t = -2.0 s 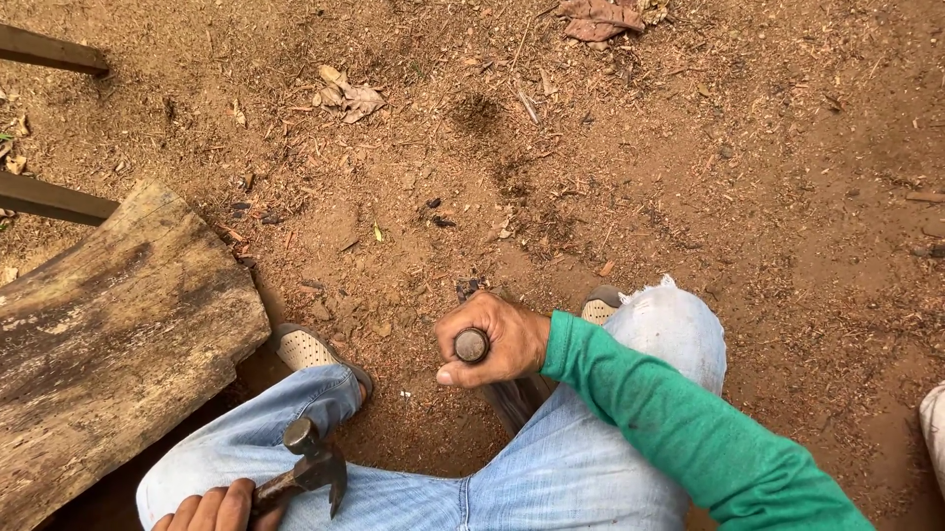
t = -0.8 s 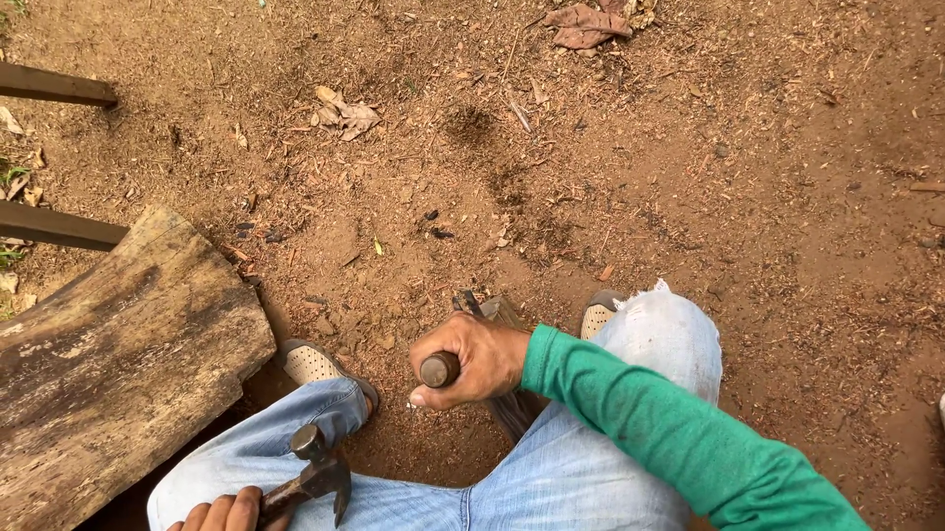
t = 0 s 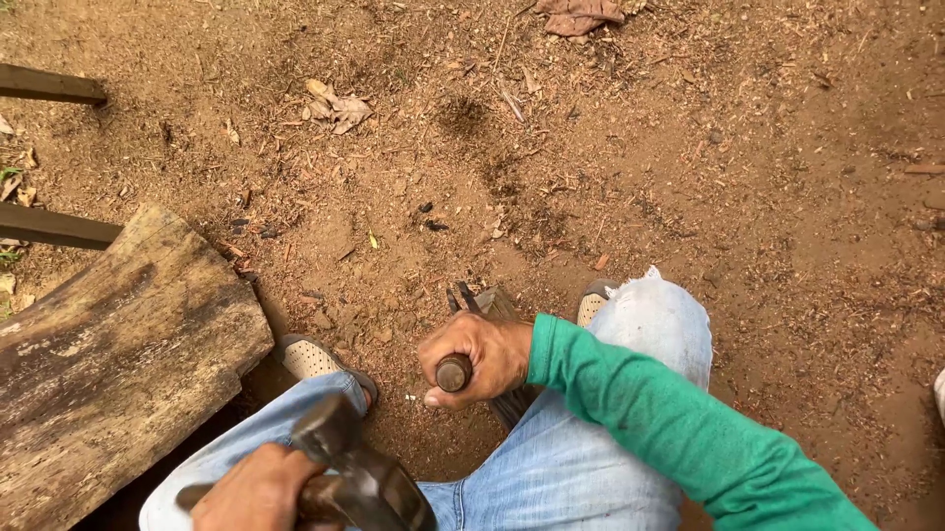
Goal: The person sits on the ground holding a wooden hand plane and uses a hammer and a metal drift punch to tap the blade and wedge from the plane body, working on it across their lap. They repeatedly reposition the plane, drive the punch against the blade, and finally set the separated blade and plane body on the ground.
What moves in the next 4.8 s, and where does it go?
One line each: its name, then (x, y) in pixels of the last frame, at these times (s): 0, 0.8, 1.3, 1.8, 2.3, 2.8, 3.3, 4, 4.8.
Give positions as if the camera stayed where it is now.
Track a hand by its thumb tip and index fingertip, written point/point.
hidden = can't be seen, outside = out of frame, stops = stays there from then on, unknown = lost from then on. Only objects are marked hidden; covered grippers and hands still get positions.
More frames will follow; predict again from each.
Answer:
claw hammer with dark wooden handle: (303, 494) (238, 522) (368, 425) (357, 427) (324, 319) (312, 349) (324, 318) (331, 320) (337, 317)
chisel with round wooden handle: (455, 373) (461, 378) (464, 374) (467, 372) (469, 384) (443, 297) (479, 341) (481, 336) (476, 343)
left hand: (334, 489)/(324, 453) (373, 426)/(374, 407) (390, 426)/(387, 405) (370, 427)/(370, 383) (352, 312)/(323, 310) (299, 290)/(304, 301) (326, 276)/(342, 291) (335, 272)/(348, 293) (355, 278)/(358, 297)
right hand: (430, 407)/(450, 389) (444, 411)/(462, 394) (456, 405)/(451, 386) (469, 396)/(477, 380) (451, 429)/(461, 395) (410, 300)/(434, 305) (444, 359)/(467, 358) (444, 351)/(469, 353) (438, 371)/(467, 364)

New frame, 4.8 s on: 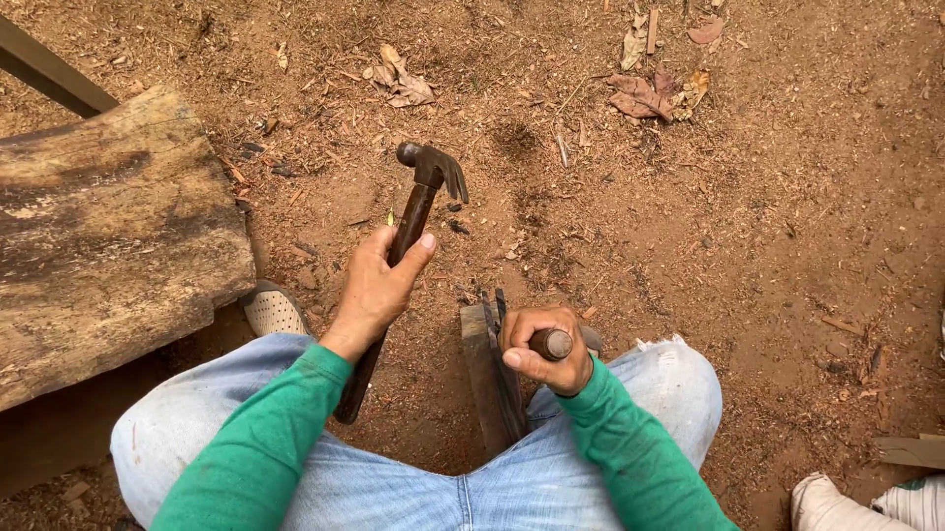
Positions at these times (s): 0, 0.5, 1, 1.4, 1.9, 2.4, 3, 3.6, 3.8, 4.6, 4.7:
claw hammer with dark wooden handle: (391, 273) (388, 276) (391, 278) (390, 277) (416, 285) (389, 348) (382, 354) (391, 379) (371, 321) (419, 274) (420, 273)
chisel with round wooden handle: (548, 344) (549, 340) (546, 340) (532, 347) (527, 352) hidden hidden hidden hidden (543, 342) (540, 340)
left hand: (432, 241)/(415, 259) (432, 245)/(414, 261) (433, 245)/(417, 262) (434, 245)/(420, 262) (438, 287)/(424, 275) (420, 356)/(428, 340) (408, 353)/(412, 344) (417, 354)/(410, 348) (400, 318)/(399, 309) (466, 268)/(434, 263) (466, 270)/(436, 260)
right hand: (505, 359)/(527, 360) (507, 350)/(524, 354) (505, 348)/(522, 352) (492, 350)/(510, 356) (485, 361)/(505, 361) (484, 369)/(486, 359) (475, 357)/(492, 353) (487, 374)/(477, 346) (466, 359)/(462, 329) (499, 350)/(519, 354) (497, 350)/(517, 354)

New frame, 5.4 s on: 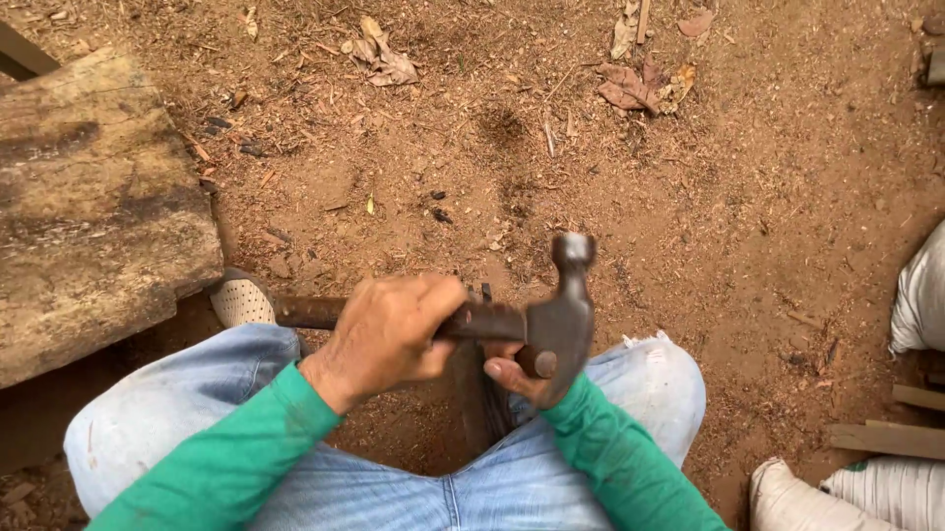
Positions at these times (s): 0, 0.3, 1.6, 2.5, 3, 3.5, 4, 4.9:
claw hammer with dark wooden handle: (436, 319) (371, 349) (379, 375) (375, 264) (388, 261) (431, 270) (397, 351) (417, 371)
chisel with round wooden handle: (537, 361) hidden hidden (537, 316) (541, 336) (525, 349) hidden hidden
left hand: (450, 336)/(455, 305) (423, 360)/(424, 347) (407, 377)/(414, 360) (421, 249)/(392, 254) (434, 242)/(404, 261) (473, 278)/(449, 260) (467, 360)/(422, 350) (449, 365)/(435, 373)
right hand: (495, 366)/(516, 372) (499, 389)/(504, 375) (489, 385)/(491, 378) (497, 323)/(517, 329) (500, 339)/(513, 341) (486, 362)/(504, 359) (497, 361)/(506, 357) (475, 382)/(499, 370)

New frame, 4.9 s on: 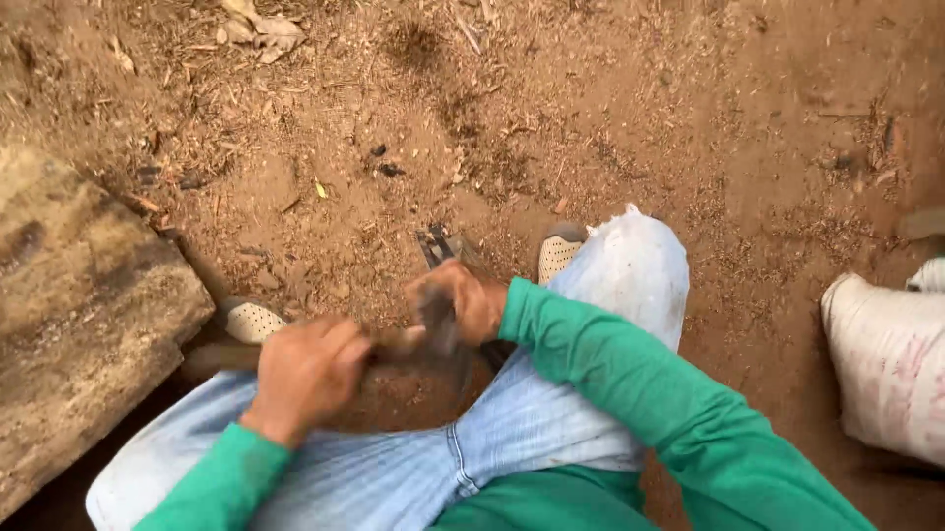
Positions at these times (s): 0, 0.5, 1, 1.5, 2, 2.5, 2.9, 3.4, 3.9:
claw hammer with dark wooden handle: (332, 354) (273, 244) (296, 233) (303, 230) (289, 246) (319, 295) (275, 331) (295, 283) (253, 276)
chisel with round wooden handle: hidden (426, 262) (434, 225) (419, 228) (424, 242) (437, 259) (437, 278) (431, 213) (424, 253)
left hand: (365, 338)/(356, 349) (239, 232)/(267, 281) (270, 225)/(288, 271) (286, 223)/(291, 272) (327, 252)/(293, 243) (321, 305)/(315, 282) (332, 327)/(317, 316) (345, 252)/(314, 252) (302, 237)/(267, 222)
right hand: (417, 342)/(441, 324) (389, 284)/(419, 282) (458, 212)/(441, 201) (386, 243)/(413, 240) (377, 261)/(407, 263) (399, 283)/(406, 271) (400, 295)/(430, 290) (385, 231)/(419, 240) (385, 277)/(418, 278)

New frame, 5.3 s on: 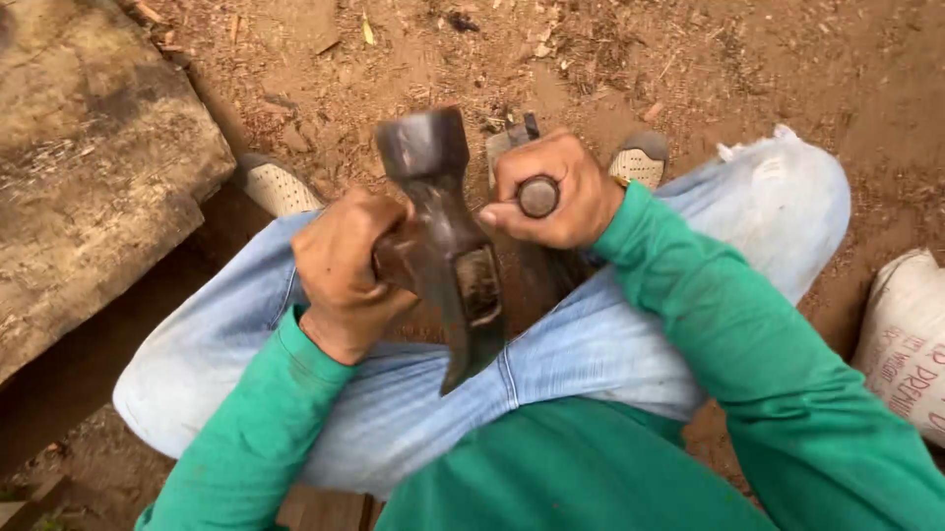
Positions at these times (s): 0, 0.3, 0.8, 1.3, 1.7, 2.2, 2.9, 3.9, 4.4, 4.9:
claw hammer with dark wooden handle: (391, 263) (391, 264) (401, 220) (400, 231) (383, 191) (408, 219) (401, 243) (393, 189) (335, 148) (378, 184)
chisel with round wooden handle: (536, 196) (538, 216) (537, 213) (534, 210) (545, 192) (539, 208) (532, 226) (437, 156) (377, 108) (405, 145)
dark wooden hand plane body: (546, 229) (546, 229) (546, 229) (546, 229) (546, 229) (546, 229) (546, 229) (546, 229) (541, 205) (528, 180)
left hand: (437, 244)/(400, 221) (428, 242)/(399, 226) (419, 222)/(419, 199) (432, 232)/(439, 202) (380, 188)/(383, 171) (413, 224)/(413, 203) (427, 250)/(428, 228) (413, 141)/(413, 156) (366, 89)/(362, 110) (398, 132)/(384, 144)
right hand: (529, 205)/(527, 209) (502, 218)/(518, 208) (499, 236)/(503, 208) (503, 247)/(522, 228) (502, 223)/(494, 207) (518, 184)/(514, 202) (515, 269)/(517, 242) (437, 316)/(419, 214) (519, 238)/(564, 212) (488, 212)/(577, 162)

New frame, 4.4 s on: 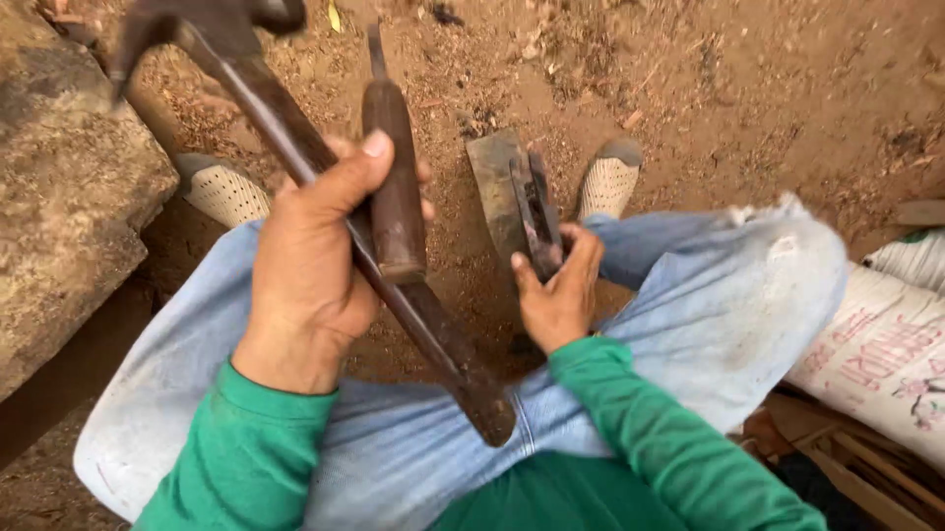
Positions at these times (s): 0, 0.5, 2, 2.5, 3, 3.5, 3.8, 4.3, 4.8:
claw hammer with dark wooden handle: (343, 214) (375, 227) (312, 129) (398, 222) (451, 245) (390, 200) (386, 190) (372, 186) (359, 196)
chisel with round wooden handle: (391, 162) (404, 179) (362, 50) (438, 137) (519, 174) (817, 144) (761, 168) (711, 210) (725, 259)
dark wooden hand plane body: (537, 221) (524, 192) (549, 245) (533, 230) (551, 239) (578, 251) stops
left hand: (379, 142)/(372, 164) (396, 165)/(378, 177) (342, 25)/(328, 54) (436, 111)/(440, 123) (488, 164)/(492, 176) (425, 102)/(408, 142) (402, 77)/(414, 130) (393, 83)/(380, 120) (392, 79)/(375, 118)
right hand: (517, 258)/(564, 231) (481, 230)/(585, 184) (534, 278)/(575, 255) (528, 278)/(565, 258) (525, 236)/(525, 211) (892, 180)/(783, 93) (784, 198)/(748, 112) (649, 246)/(648, 213) (659, 295)/(660, 261)

